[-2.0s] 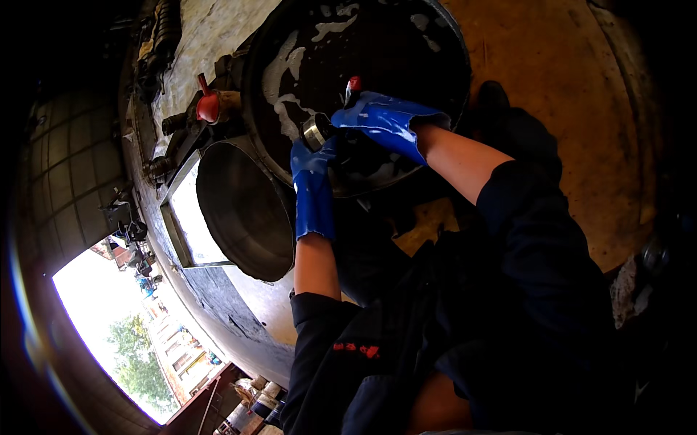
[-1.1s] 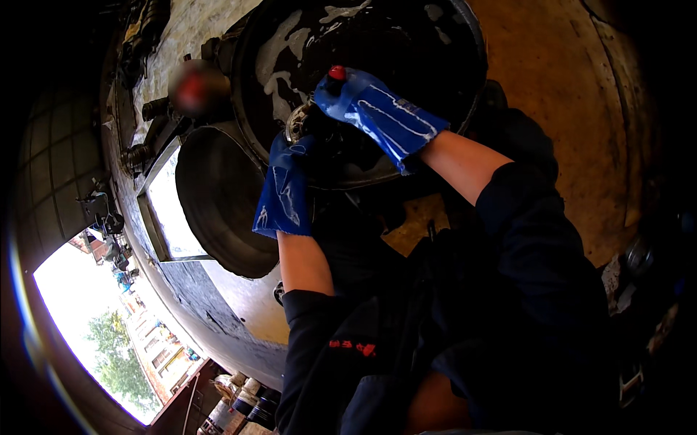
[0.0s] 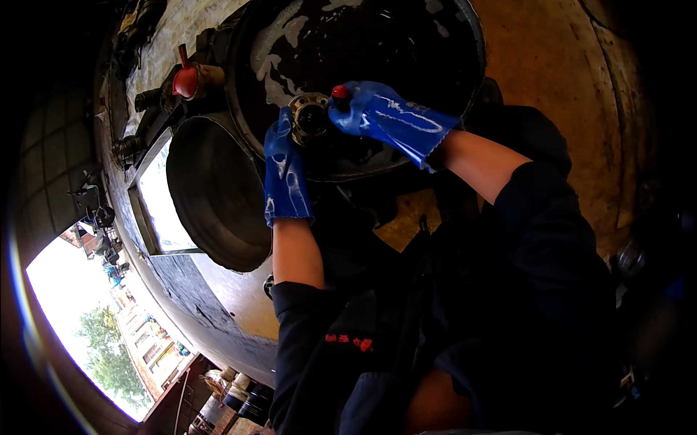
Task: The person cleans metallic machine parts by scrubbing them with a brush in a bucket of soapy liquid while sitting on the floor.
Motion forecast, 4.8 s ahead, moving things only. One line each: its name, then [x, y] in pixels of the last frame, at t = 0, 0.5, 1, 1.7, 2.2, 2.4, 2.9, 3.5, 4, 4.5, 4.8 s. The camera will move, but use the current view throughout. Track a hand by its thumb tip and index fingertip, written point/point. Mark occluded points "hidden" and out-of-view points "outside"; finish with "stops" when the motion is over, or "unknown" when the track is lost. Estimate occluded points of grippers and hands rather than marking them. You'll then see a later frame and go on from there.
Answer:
black brush with red tip: [341, 104] [337, 134] [344, 95] [328, 98] [352, 108] [345, 130] [323, 102] [341, 92] [330, 95] [367, 66] [352, 87]
left hand: [282, 109]/[297, 107] [303, 100]/[301, 106] [289, 105]/[288, 111] [290, 108]/[292, 115] [289, 108]/[295, 107] [295, 114]/[295, 100] [303, 98]/[312, 117] [299, 99]/[305, 114] [309, 98]/[307, 111] [301, 99]/[302, 111] [298, 95]/[307, 110]
right hand: [333, 112]/[343, 115] [321, 132]/[312, 113] [339, 103]/[346, 111] [320, 119]/[328, 122] [362, 109]/[337, 91] [345, 125]/[321, 114] [322, 113]/[329, 102] [347, 106]/[346, 99] [325, 110]/[333, 98] [364, 83]/[369, 89] [351, 97]/[336, 91]

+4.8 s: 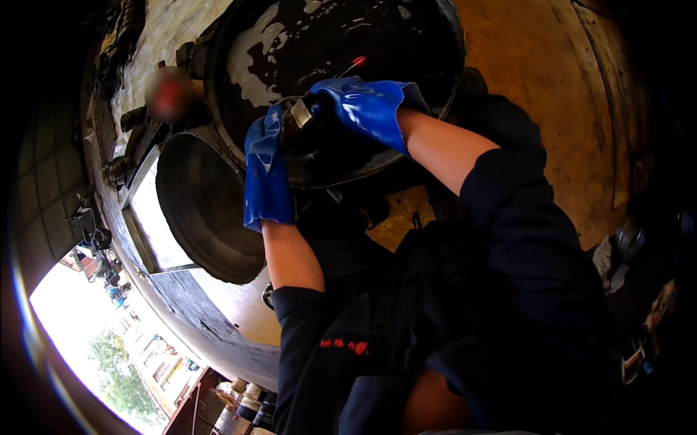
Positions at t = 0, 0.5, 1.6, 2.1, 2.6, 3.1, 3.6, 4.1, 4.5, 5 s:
black brush with red tip: [325, 92] [284, 118] [316, 121] [323, 146] [299, 98] [321, 97] [319, 59] [336, 47] [323, 58] [332, 55]
round metal bearing with holes: [296, 120] [287, 133] [294, 128] [286, 127] [289, 128] [296, 122] [291, 121] [288, 116] [275, 118] [282, 125]
left hand: [273, 106]/[283, 121] [274, 110]/[281, 122] [272, 108]/[280, 118] [266, 112]/[281, 117] [271, 111]/[275, 122] [277, 106]/[286, 113] [300, 120]/[297, 112] [288, 130]/[282, 107] [269, 121]/[278, 111] [282, 130]/[268, 116]
right hand: [325, 103]/[309, 99] [304, 129]/[308, 120] [317, 115]/[303, 105] [289, 143]/[288, 126] [297, 122]/[311, 119] [305, 116]/[325, 121] [321, 75]/[319, 86] [339, 57]/[326, 63] [310, 64]/[326, 82] [322, 68]/[328, 78]

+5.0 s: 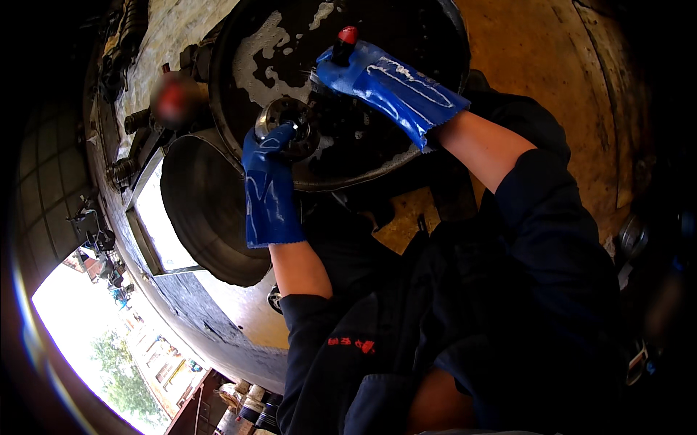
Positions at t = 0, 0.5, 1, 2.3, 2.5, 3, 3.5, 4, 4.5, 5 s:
black brush with red tip: [338, 59] [330, 83] [317, 91] [406, 105] [421, 89] [429, 72] [417, 76] [415, 92] stops
round metal bearing with holes: [288, 128] [314, 130] [297, 135] [286, 131] [282, 121] [300, 132] [284, 136] [287, 138] hidden hidden
left hand: [288, 133]/[274, 119] [321, 135]/[315, 116] [288, 150]/[287, 151] [275, 140]/[278, 123] [272, 136]/[274, 120] [291, 128]/[300, 119] [279, 137]/[284, 126] [282, 145]/[282, 124] unknown
right hand: [327, 72]/[333, 82] [321, 98]/[330, 102] [317, 108]/[322, 97] [399, 109]/[401, 100] [399, 98]/[404, 90] [413, 77]/[417, 76] [403, 83]/[409, 80] [401, 96]/[409, 94] stops

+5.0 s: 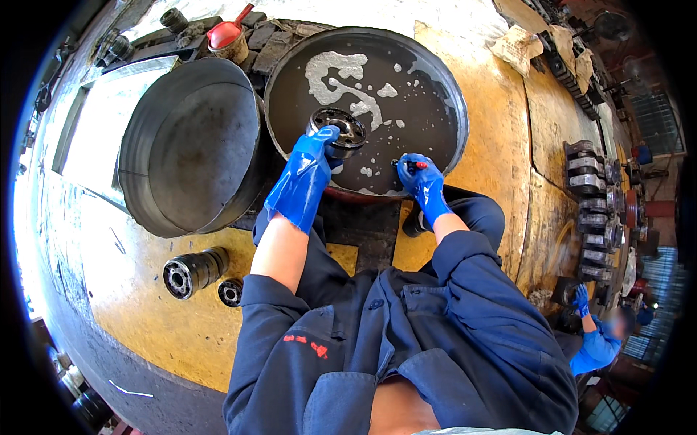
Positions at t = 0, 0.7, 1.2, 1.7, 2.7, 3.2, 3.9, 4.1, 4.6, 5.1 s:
black brush with red tip: [409, 165] [411, 165] [409, 166] [399, 165] [397, 161] [413, 154] [446, 156] [444, 156] [456, 160] [456, 162]
round metal bearing with holes: hidden hidden [335, 130] [308, 118] [256, 120] [216, 310] [233, 301] [231, 301] [242, 301] [229, 301]
right hand: [401, 162]/[404, 164] [401, 161]/[404, 165] [400, 163]/[402, 167] [394, 164]/[397, 164] [394, 160]/[397, 161] [404, 155]/[405, 154] [428, 156]/[428, 149] [427, 157]/[428, 150] [436, 156]/[438, 150] [439, 158]/[442, 151]

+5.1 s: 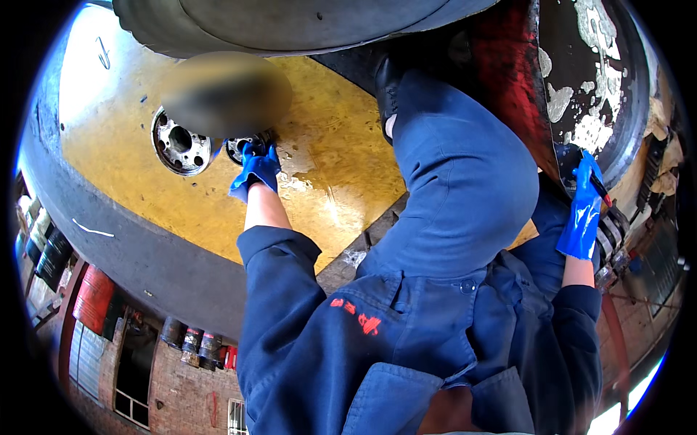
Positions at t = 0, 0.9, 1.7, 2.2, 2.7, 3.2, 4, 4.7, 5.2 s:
black brush with red tip: [589, 178] [577, 166] [615, 143] [636, 159] [637, 170] [636, 170] [639, 169] [630, 145] [606, 127]
round dark metal bearing: hidden hidden hidden hidden hidden hidden hidden [598, 126] [572, 79]
left hand: [250, 144]/[255, 140] [260, 181]/[268, 174] [591, 119]/[587, 63] [583, 112]/[599, 73] [586, 132]/[604, 111] [574, 151]/[588, 144] [563, 140]/[565, 130] [600, 140]/[598, 105] [576, 91]/[564, 73]
right hand: [584, 161]/[585, 152] [568, 145]/[570, 135] [619, 148]/[606, 138] [647, 151]/[637, 138] [645, 161]/[637, 148] [644, 161]/[637, 148] [645, 161]/[639, 147] [635, 145]/[626, 132] [606, 127]/[592, 121]

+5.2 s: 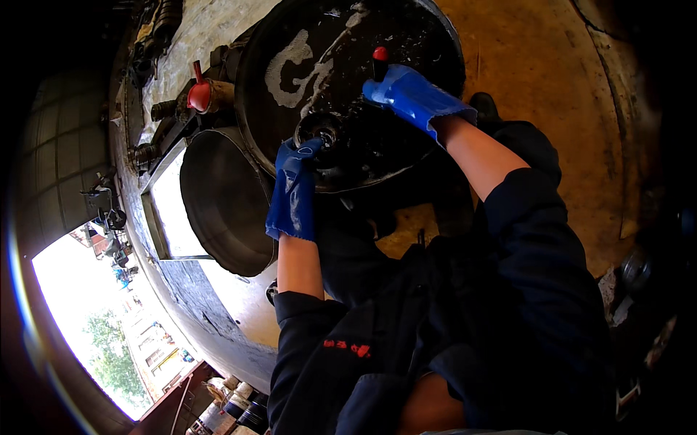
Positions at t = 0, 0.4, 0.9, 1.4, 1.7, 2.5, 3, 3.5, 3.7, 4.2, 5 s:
black brush with red tip: [379, 72] [332, 98] [322, 105] [335, 92] [335, 115] [332, 130] [334, 119] [360, 90] [354, 99] [334, 141] [331, 120]
round dark metal bearing: [319, 135] [317, 131] [306, 133] [310, 132] [316, 128] [314, 127] [317, 120] [317, 123] [316, 122] [313, 121] [314, 135]
left hand: [321, 140]/[320, 136] [327, 137]/[318, 125] [319, 132]/[314, 124] [307, 134]/[310, 127] [296, 128]/[304, 128] [309, 126]/[308, 124] [314, 122]/[302, 117] [312, 122]/[302, 115] [310, 121]/[303, 115] [314, 122]/[305, 114] [317, 110]/[320, 116]
right hand: [365, 86]/[378, 88] [322, 111]/[331, 115] [311, 120]/[323, 125] [332, 94]/[330, 108] [332, 128]/[335, 138] [330, 130]/[332, 123] [328, 133]/[328, 121] [356, 105]/[360, 112] [349, 114]/[350, 113] [332, 142]/[336, 132] [329, 131]/[334, 129]

